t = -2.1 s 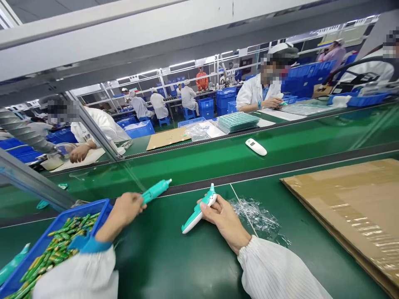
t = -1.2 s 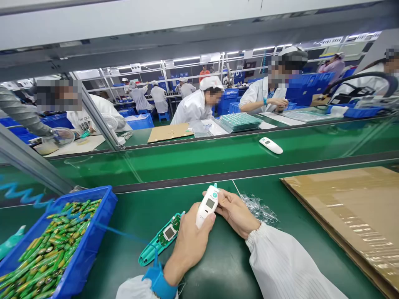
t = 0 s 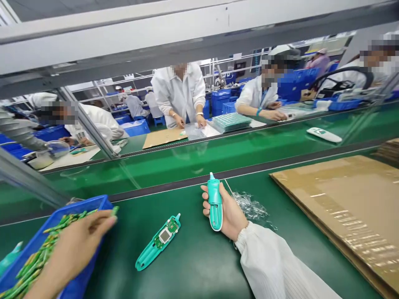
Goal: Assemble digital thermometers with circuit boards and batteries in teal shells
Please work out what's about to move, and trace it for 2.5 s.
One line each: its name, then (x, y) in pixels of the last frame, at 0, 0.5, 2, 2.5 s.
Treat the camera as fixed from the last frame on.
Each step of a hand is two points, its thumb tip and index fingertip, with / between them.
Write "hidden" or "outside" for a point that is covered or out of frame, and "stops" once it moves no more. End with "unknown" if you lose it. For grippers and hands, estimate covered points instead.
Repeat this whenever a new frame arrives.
teal and white thermometer: (214, 203) (220, 198) (220, 190) (213, 151)
teal shell with circuit board: (158, 243) (158, 243) (158, 243) (163, 236)
green and gold battery: (114, 213) (204, 205) hidden hidden
left hand: (119, 214)/(114, 217) (209, 210)/(205, 207) (181, 209)/(175, 208) (171, 201)/(171, 208)
right hand: (218, 181)/(204, 186) (226, 178)/(210, 180) (209, 178)/(211, 179) (215, 159)/(217, 153)

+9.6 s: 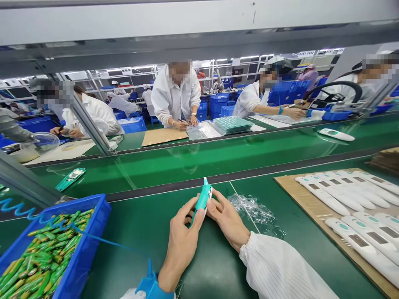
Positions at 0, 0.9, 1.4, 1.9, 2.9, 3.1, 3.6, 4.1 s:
teal shell with circuit board: (201, 203) (203, 211) (198, 235) (252, 221) (237, 212) (234, 213) (241, 208) (241, 209)
white thermometer front cover: (208, 202) (203, 212) (202, 238) (255, 224) (239, 214) (235, 215) (242, 210) (242, 211)
green and gold battery: hidden hidden hidden hidden (207, 216) (195, 215) (209, 221) (226, 222)
left hand: (205, 209)/(200, 196) (207, 216)/(208, 208) (179, 228)/(179, 214) unknown
right hand: (208, 200)/(206, 187) (215, 196)/(205, 194) (209, 200)/(209, 197) (223, 188)/(213, 189) (227, 185)/(217, 185) (225, 187)/(215, 187) (233, 183)/(222, 182) (232, 184)/(220, 182)

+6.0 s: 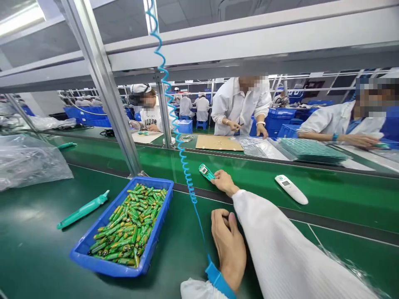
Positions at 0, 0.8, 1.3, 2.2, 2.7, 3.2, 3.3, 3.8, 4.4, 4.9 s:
teal shell with circuit board: (208, 174) (273, 224) (298, 226) (356, 249) (396, 254) (388, 262) (388, 259) (383, 266) (359, 276) outside
white thermometer front cover: hidden hidden hidden (290, 232) (296, 235) (293, 248) (294, 245) (286, 246) (307, 263) (312, 263)
left hand: (229, 214)/(231, 217) (254, 221)/(259, 228) (253, 217)/(254, 228) (284, 239)/(273, 223) (291, 243)/(278, 223) (294, 254)/(283, 236) (291, 254)/(283, 236) (296, 258)/(288, 252) (278, 249)/(274, 235) (160, 203)/(159, 206)
right hand: (210, 182)/(214, 177) (268, 229)/(270, 236) outside (293, 232)/(277, 217) (296, 241)/(277, 226) (317, 228)/(291, 223) (319, 230)/(295, 227) (311, 234)/(284, 228) (294, 231)/(285, 229) (302, 231)/(293, 229)

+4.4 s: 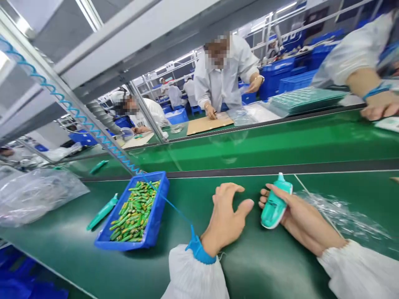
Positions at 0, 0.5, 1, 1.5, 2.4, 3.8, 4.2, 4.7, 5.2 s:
teal shell with circuit board: (276, 203) (376, 212) (367, 200) (366, 189) (366, 185) (313, 193) (276, 138) (291, 133) (291, 133)
white thermometer front cover: (279, 207) (381, 216) (371, 203) (369, 191) (369, 187) (315, 195) (276, 138) (291, 133) (291, 133)
green and gold battery: hidden hidden (259, 195) (270, 207) (278, 215) (281, 215) hidden hidden hidden
left hand: (246, 202)/(244, 192) (152, 192)/(152, 195) (256, 197)/(253, 197) (272, 206)/(270, 205) (280, 214)/(279, 225) (292, 222)/(268, 218) (245, 191)/(241, 199) (232, 189)/(228, 191) (231, 190)/(229, 192)
right hand: (265, 184)/(262, 185) (271, 182)/(266, 183) (280, 176)/(267, 178) (285, 174)/(271, 177) (294, 174)/(278, 175) (281, 178)/(264, 182) (263, 150)/(269, 140) (272, 157)/(271, 149) outside

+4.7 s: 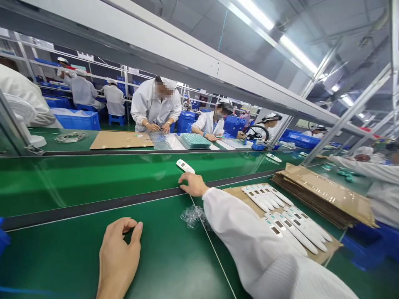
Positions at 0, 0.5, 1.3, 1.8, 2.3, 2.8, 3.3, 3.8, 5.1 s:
teal shell with circuit board: outside outside outside outside outside outside outside hidden (142, 227)
left hand: (143, 223)/(138, 226) (141, 224)/(138, 227) (151, 234)/(155, 233) (149, 234)/(155, 233) (147, 235)/(152, 233) (146, 229)/(142, 208) (134, 222)/(134, 214) unknown
right hand: (181, 183)/(180, 175) (266, 182)/(268, 183) (162, 233)/(150, 230) (166, 236)/(150, 230) (154, 246)/(147, 223) (152, 250)/(147, 223) (150, 251)/(147, 232) (155, 243)/(148, 232) (232, 198)/(233, 193)

